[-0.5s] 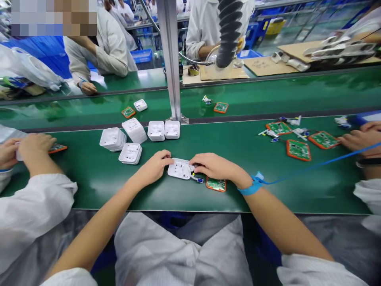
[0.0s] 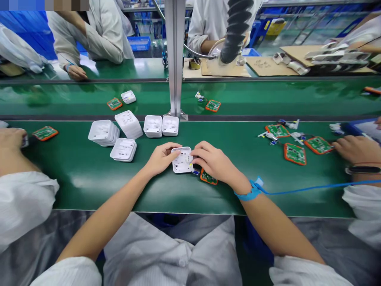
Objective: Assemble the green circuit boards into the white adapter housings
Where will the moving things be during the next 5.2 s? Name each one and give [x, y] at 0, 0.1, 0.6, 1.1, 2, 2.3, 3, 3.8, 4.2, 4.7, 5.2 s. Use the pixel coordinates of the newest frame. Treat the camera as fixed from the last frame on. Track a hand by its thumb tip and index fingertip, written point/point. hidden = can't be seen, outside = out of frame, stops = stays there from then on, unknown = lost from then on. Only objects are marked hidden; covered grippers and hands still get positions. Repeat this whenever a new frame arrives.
green circuit board in orange frame: [209, 176] [206, 176] [195, 177] [196, 164] hidden hidden hidden [191, 159] [213, 143] [190, 82] [190, 82]
white adapter housing: [182, 160] [183, 164] [182, 166] [184, 163] [182, 161] [180, 160] [178, 158] [179, 160] [209, 121] [208, 78] [208, 78]
left hand: [183, 152]/[183, 148] [182, 151]/[184, 152] [185, 160]/[185, 157] [189, 184]/[188, 152] [190, 178]/[186, 151] [190, 176]/[186, 151] [186, 174]/[183, 147] [185, 173]/[186, 148] [183, 165]/[178, 139] [178, 162]/[183, 163] [181, 156]/[185, 158]
right hand: [193, 159]/[189, 157] [191, 159]/[188, 156] [187, 161]/[188, 164] [186, 168]/[186, 161] [187, 162]/[185, 165] [188, 161]/[186, 165] [185, 164]/[185, 161] [182, 166]/[184, 148] [207, 122]/[211, 121] [182, 110]/[185, 106] [189, 110]/[188, 113]

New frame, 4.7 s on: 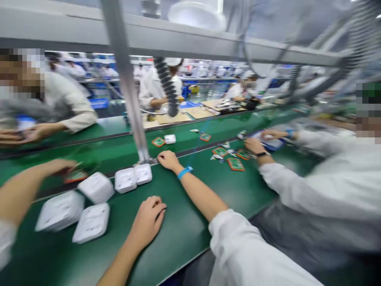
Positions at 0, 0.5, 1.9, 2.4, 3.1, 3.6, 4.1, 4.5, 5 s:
green circuit board in orange frame: [205, 137] [205, 137] hidden hidden [172, 197] [159, 220] [160, 223] [154, 222] [154, 218]
left hand: [163, 210]/[168, 210] [164, 202]/[169, 203] unknown

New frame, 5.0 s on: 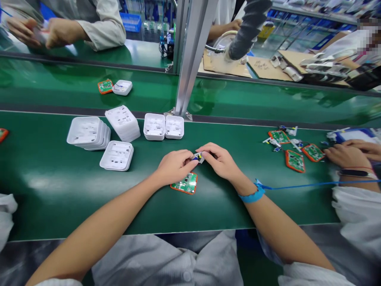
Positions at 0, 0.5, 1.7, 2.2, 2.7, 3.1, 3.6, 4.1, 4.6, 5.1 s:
green circuit board in orange frame: [185, 183] [183, 183] [179, 186] [179, 187] [192, 186] [208, 189] [208, 187] [208, 185] [213, 186] [215, 176]
white adapter housing: [116, 155] [116, 155] [116, 155] [116, 155] [113, 152] [119, 156] [188, 161] [188, 172] [195, 172] [190, 164]
left hand: [196, 161]/[189, 167] [196, 161]/[191, 168] [197, 163]/[189, 171] [196, 164]/[189, 172] [135, 154]/[130, 149] [129, 165]/[109, 148] [194, 165]/[187, 145] [195, 163]/[193, 164] [199, 172]/[195, 165] [196, 173]/[193, 147]
right hand: [201, 152]/[196, 152] [204, 156]/[197, 144] [204, 156]/[200, 162] [202, 158]/[198, 163] [206, 157]/[209, 154] [203, 163]/[198, 157] [197, 168]/[193, 166] [200, 165]/[197, 167] [196, 163]/[198, 162] [193, 170]/[194, 164]

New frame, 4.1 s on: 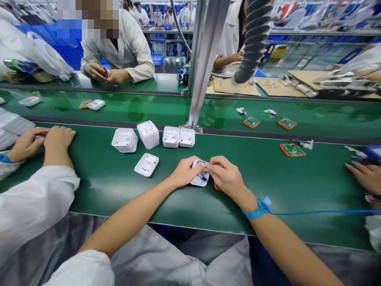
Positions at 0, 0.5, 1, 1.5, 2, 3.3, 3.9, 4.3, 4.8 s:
green circuit board in orange frame: [217, 186] [222, 193] [225, 182] [228, 172] [230, 163] hidden [224, 168] [222, 174] [220, 180]
white adapter housing: [200, 174] [205, 175] [208, 169] [209, 168] [207, 168] [211, 167] [210, 169] [206, 168] [201, 167]
left hand: [206, 166]/[204, 168] [209, 174]/[207, 170] [207, 177]/[205, 154] [207, 180]/[205, 157] [209, 180]/[203, 157] [205, 179]/[202, 153] [202, 178]/[206, 155] stops
right hand: [211, 168]/[208, 170] [207, 167]/[209, 166] [204, 173]/[205, 168] [208, 167]/[206, 169] [207, 168]/[208, 173] [207, 168]/[209, 171] [204, 171]/[208, 158] [204, 173]/[208, 164] [202, 173]/[205, 164]

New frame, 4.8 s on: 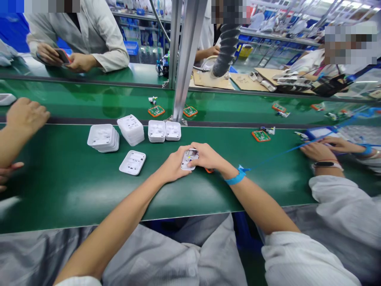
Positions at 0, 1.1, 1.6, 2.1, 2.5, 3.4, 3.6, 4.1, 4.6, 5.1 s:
green circuit board in orange frame: [209, 168] [189, 100] stops
white adapter housing: [189, 159] [179, 106] stops
green circuit board in orange frame: [190, 112] [190, 112] [190, 128] [189, 145] [189, 162] [193, 175] [193, 176] [193, 179] [194, 183] [205, 182]
white adapter housing: [132, 163] [132, 163] [132, 163] [132, 163] [132, 163] [132, 163] [132, 163] [132, 163] [134, 163] [162, 171]
left hand: [190, 171]/[193, 148] [192, 173]/[193, 167] [193, 177]/[191, 170] [188, 159]/[189, 153] [182, 140]/[190, 147] [198, 155]/[192, 165] [198, 158]/[191, 167] [196, 160]/[191, 169] [177, 165]/[172, 155] [164, 179]/[155, 151]
right hand: [188, 166]/[191, 156] [189, 133]/[188, 132] unknown

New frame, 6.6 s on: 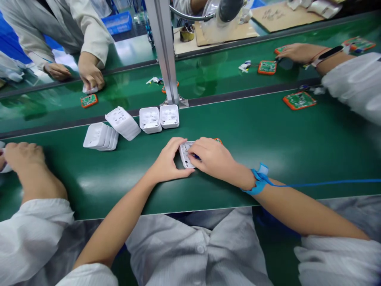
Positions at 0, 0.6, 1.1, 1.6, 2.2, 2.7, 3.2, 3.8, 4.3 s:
green circuit board in orange frame: [218, 142] [217, 144] [215, 146] [210, 145] [203, 144] [217, 162] [205, 112] [196, 72] [196, 72]
white adapter housing: [188, 155] [187, 154] [185, 154] [189, 152] [191, 156] [189, 155] [202, 108] [214, 65] [214, 65]
green circuit board in orange frame: [267, 68] [267, 68] [267, 68] [267, 68] [267, 68] [267, 68] [267, 68] [193, 93] [180, 182]
left hand: [194, 170]/[190, 141] [195, 169]/[189, 141] [193, 167]/[189, 142] [191, 165]/[186, 139] [194, 167]/[196, 142] [192, 165]/[195, 139] [186, 154]/[183, 134] [184, 153]/[185, 141] [187, 152]/[187, 147]
right hand: [191, 154]/[191, 157] [189, 151]/[190, 155] [188, 153]/[189, 159] [199, 150]/[197, 151] [197, 155]/[195, 139] [195, 158]/[197, 149] unknown

